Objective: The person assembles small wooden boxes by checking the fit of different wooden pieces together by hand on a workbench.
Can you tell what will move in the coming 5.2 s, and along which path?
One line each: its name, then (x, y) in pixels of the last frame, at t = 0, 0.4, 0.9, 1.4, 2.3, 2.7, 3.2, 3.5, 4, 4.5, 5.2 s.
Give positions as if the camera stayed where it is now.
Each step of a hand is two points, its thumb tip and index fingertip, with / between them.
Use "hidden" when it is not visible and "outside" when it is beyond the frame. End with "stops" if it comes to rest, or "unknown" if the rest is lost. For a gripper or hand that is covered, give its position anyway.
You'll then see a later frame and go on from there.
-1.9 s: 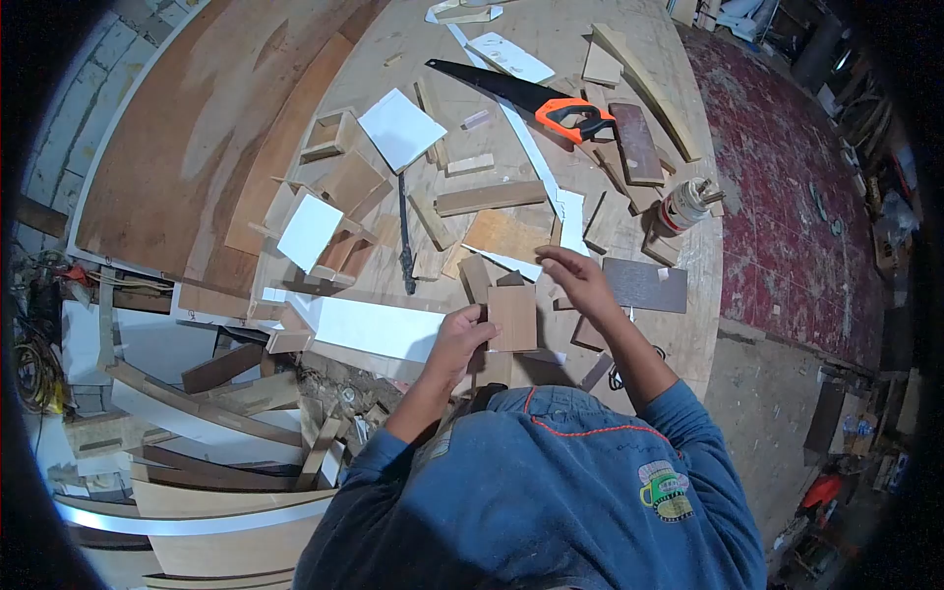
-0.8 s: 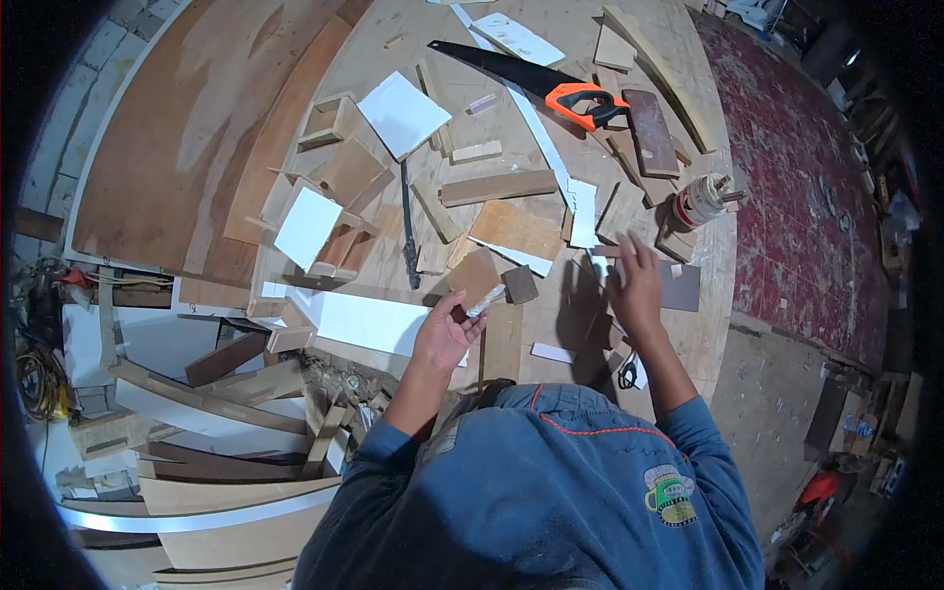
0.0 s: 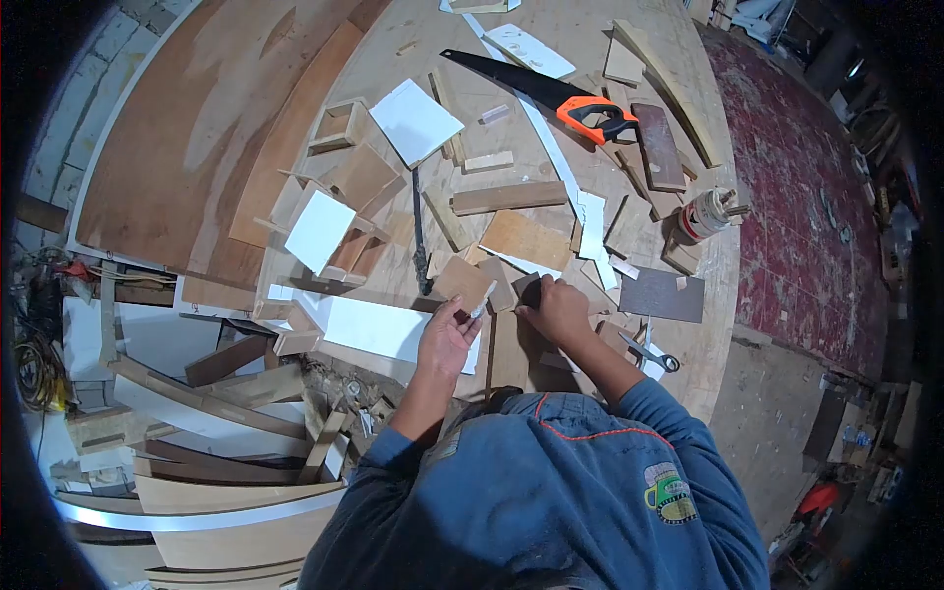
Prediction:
brown veneered wooden panel: (462, 285) (457, 292) (483, 296) (486, 297) (547, 316) (562, 310) (548, 286) (561, 290) (560, 291) (561, 286) (565, 283)
wide brown veneer piece: (528, 289) (529, 289) (523, 358) (585, 348) (552, 363) (571, 342) (594, 315) (601, 324) (603, 324) (606, 315) (607, 313)
left hand: (456, 300)/(457, 296) (450, 306)/(452, 304) (466, 319)/(473, 306) (475, 319)/(480, 307) (530, 317)/(534, 322) (548, 323)/(557, 325) (537, 308)/(540, 297) (566, 320)/(559, 296) (565, 321)/(561, 301) (569, 313)/(564, 294) (571, 312)/(568, 293)
right hand: (525, 309)/(550, 291) (538, 306)/(545, 292) (557, 350)/(557, 352) (598, 346)/(602, 339) (574, 364)/(560, 338) (571, 358)/(556, 332) (612, 330)/(631, 291) (595, 337)/(592, 303) (595, 332)/(596, 296) (597, 327)/(599, 289) (599, 323)/(600, 289)

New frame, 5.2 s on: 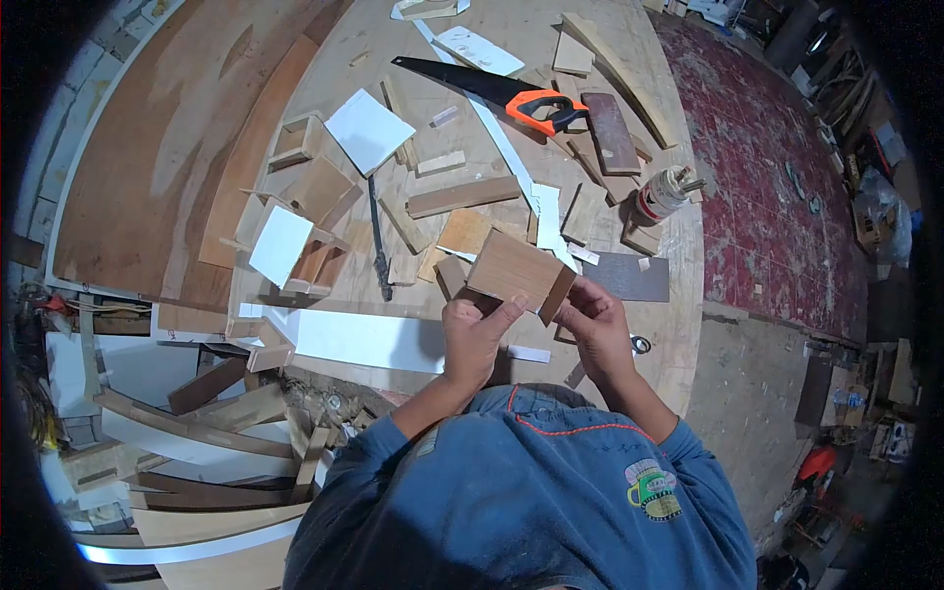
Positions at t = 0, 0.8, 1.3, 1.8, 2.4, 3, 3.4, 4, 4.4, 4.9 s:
brown veneered wooden panel: (513, 271) (510, 281) (509, 303) (532, 308) (521, 310) (532, 311) (531, 310) (534, 310) (540, 308) (541, 302)
wide brown veneer piece: (556, 295) (521, 318) (506, 341) (514, 345) (501, 348) (505, 351) (506, 348) (506, 348) (511, 345) (522, 340)
narrow veneer strip: (583, 254) (583, 254) (579, 251) (576, 257) (582, 277) (553, 285) (556, 275) (553, 281) (557, 280) (558, 271)
left hand: (522, 299)/(518, 281) (498, 298)/(497, 271) (495, 311)/(500, 291) (515, 316)/(524, 297) (501, 319)/(512, 297) (513, 323)/(520, 304) (514, 317)/(522, 301) (514, 316)/(526, 300) (520, 315)/(528, 301) (527, 306)/(532, 296)
right hand: (553, 307)/(552, 274) (663, 275)/(665, 268) (590, 256)/(592, 250) (592, 254)/(587, 252) (597, 274)/(600, 267) (568, 286)/(565, 282) (572, 271)/(568, 272) (568, 283)/(563, 279) (569, 284)/(558, 273) (564, 278)/(557, 271)

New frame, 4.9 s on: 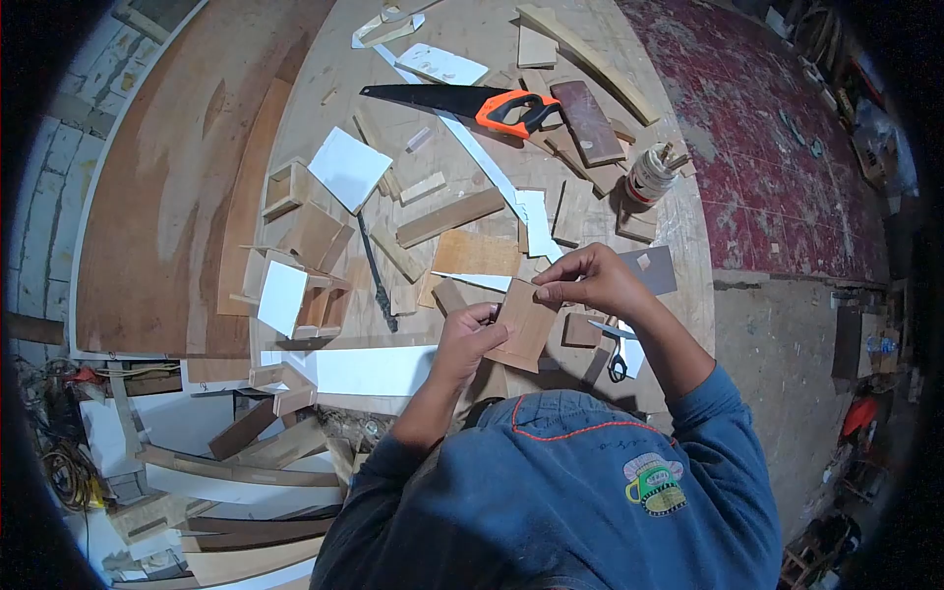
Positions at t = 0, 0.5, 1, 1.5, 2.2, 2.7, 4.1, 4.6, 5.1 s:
brown veneered wooden panel: (525, 322) (533, 324) (530, 313) (533, 309) (522, 299) (531, 295) (535, 265) (534, 269) (535, 274)
wide brown veneer piece: (512, 361) (514, 362) (521, 352) (527, 349) (501, 337) (513, 334) (557, 314) (556, 317) (557, 324)
narrow veneer strip: (537, 288) (548, 290) (540, 277) (541, 272) (532, 259) (536, 254) (519, 228) (516, 232) (518, 237)
left hand: (512, 328)/(517, 315) (517, 330)/(526, 319) (519, 319)/(526, 306) (522, 319)/(528, 304) (500, 304)/(518, 290) (511, 301)/(524, 290) (526, 294)/(526, 271) (527, 299)/(529, 283) (530, 304)/(532, 285)
right hand: (543, 295)/(537, 287) (553, 285)/(550, 284) (549, 295)/(548, 284) (546, 285)/(541, 272) (582, 263)/(546, 253) (575, 268)/(554, 255) (546, 315)/(584, 222) (544, 312)/(581, 225) (547, 308)/(584, 231)

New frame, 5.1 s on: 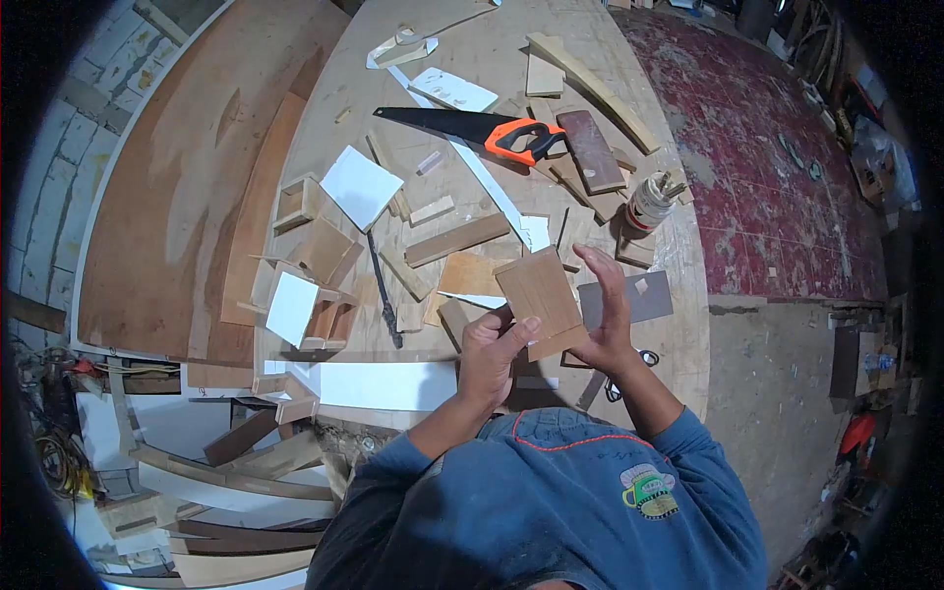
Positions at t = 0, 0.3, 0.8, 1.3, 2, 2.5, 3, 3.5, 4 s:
brown veneered wooden panel: (538, 295) (538, 296) (507, 290) (398, 360) (356, 382) (342, 385) stops
wide brown veneer piece: (558, 342) (558, 344) (526, 330) (411, 378) (368, 395) (355, 397) stops
narrow veneer strip: (524, 260) (524, 260) (491, 257) (384, 345) (343, 369) (329, 373) stops
black-handled scissors: (624, 372) (624, 372) (624, 372) (624, 372) (624, 372) (624, 372) (624, 372) (624, 372) (615, 355)
left hand: (533, 321)/(536, 305) (534, 324)/(538, 306) (501, 314)/(502, 296) (390, 377)/(397, 369) (349, 394)/(356, 394) (328, 405)/(338, 402) (314, 408)/(322, 403) (331, 432)/(340, 425) (459, 427)/(452, 411)
right hand: (549, 326)/(585, 255) (548, 326)/(586, 256) (541, 338)/(574, 256) (574, 347)/(599, 289) (593, 347)/(605, 300) (602, 341)/(617, 298) (607, 341)/(625, 298) (615, 348)/(631, 308) (595, 399)/(601, 362)

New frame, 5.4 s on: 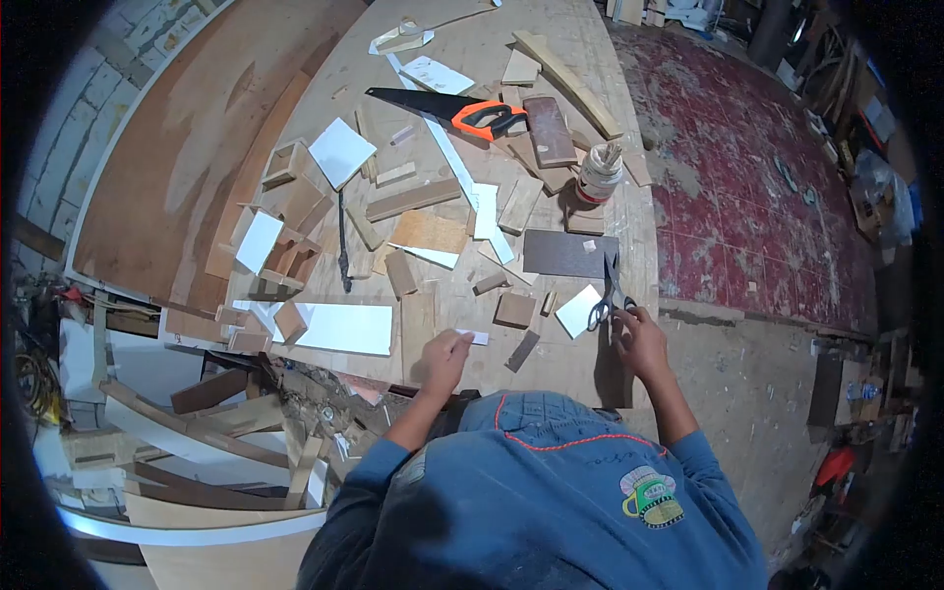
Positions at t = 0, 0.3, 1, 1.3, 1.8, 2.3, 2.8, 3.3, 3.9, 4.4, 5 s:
small square brown block: (515, 310) (514, 310) (490, 313) (471, 312) (456, 322) (471, 305) (460, 303) (434, 306) (461, 333) (467, 313) (482, 301)
pale oblong wooden block: (400, 273) (400, 273) (400, 273) (400, 273) (400, 273) (400, 273) (400, 273) (400, 273) (393, 273) (511, 275) (533, 292)
short brown wooden stick: (490, 283) (490, 283) (490, 283) (482, 282) (517, 273) (534, 266) (547, 301) stops
left hand: (465, 337)/(464, 343) (509, 322)/(508, 301) (485, 319)/(491, 311) (452, 314)/(472, 306) (434, 317)/(453, 304) (447, 294)/(468, 284) (437, 287)/(458, 279) (409, 291)/(431, 284) (442, 320)/(458, 319) (442, 299)/(453, 297) (469, 289)/(471, 284)
right hand: (624, 332)/(620, 314) (614, 298)/(614, 279) (551, 318)/(548, 306) (507, 300)/(493, 281) (526, 278)/(524, 266) (531, 259)/(527, 250) (500, 224)/(492, 219) (447, 252)/(447, 244) (404, 279)/(386, 271) (504, 257)/(500, 255) (521, 281)/(517, 283)

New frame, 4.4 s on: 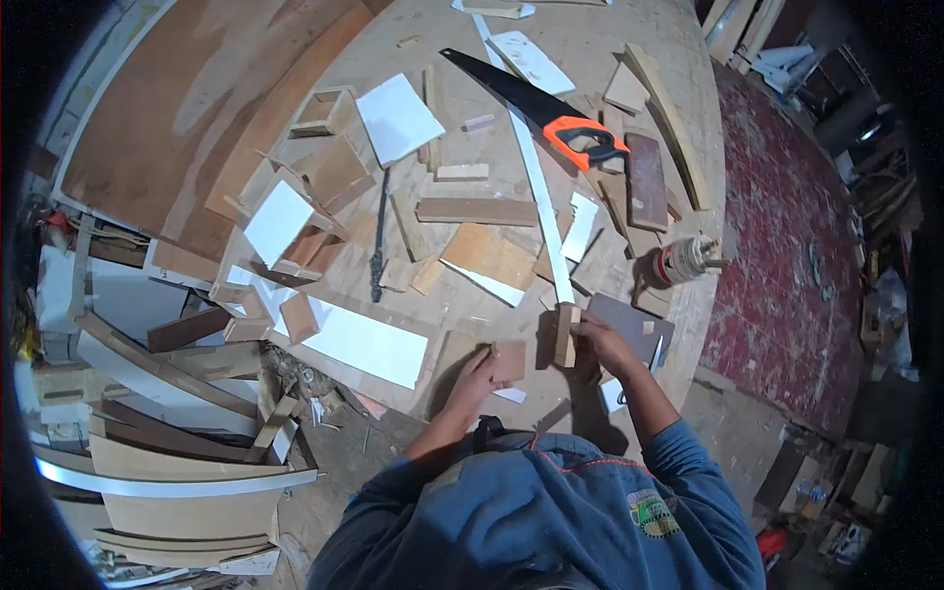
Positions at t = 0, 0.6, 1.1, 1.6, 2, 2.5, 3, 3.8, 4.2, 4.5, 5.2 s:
small square brown block: (507, 361) (527, 352) (526, 368) (532, 375) (530, 367) stops
pale oblong wooden block: (565, 335) (582, 360) (577, 384) (583, 402) (571, 407) (487, 380) (477, 381) (502, 372) (532, 380) (507, 353) (478, 313)
left hand: (493, 353)/(501, 347) (523, 347)/(523, 335) (525, 375)/(522, 349) (531, 394)/(524, 361) (581, 432)/(585, 402) (498, 392)/(501, 374) (480, 396)/(483, 377) (506, 384)/(508, 365) (537, 389)/(540, 370) (515, 360)/(514, 342) (487, 326)/(476, 298)
right hand: (571, 326)/(562, 314) (580, 355)/(572, 351) (589, 409)/(585, 368) (603, 418)/(604, 398) (594, 406)/(587, 401) (585, 383)/(592, 381) (574, 377)/(577, 375) (566, 378)/(579, 375) (559, 367)/(558, 366) (601, 337)/(612, 342) (609, 259)/(597, 248)

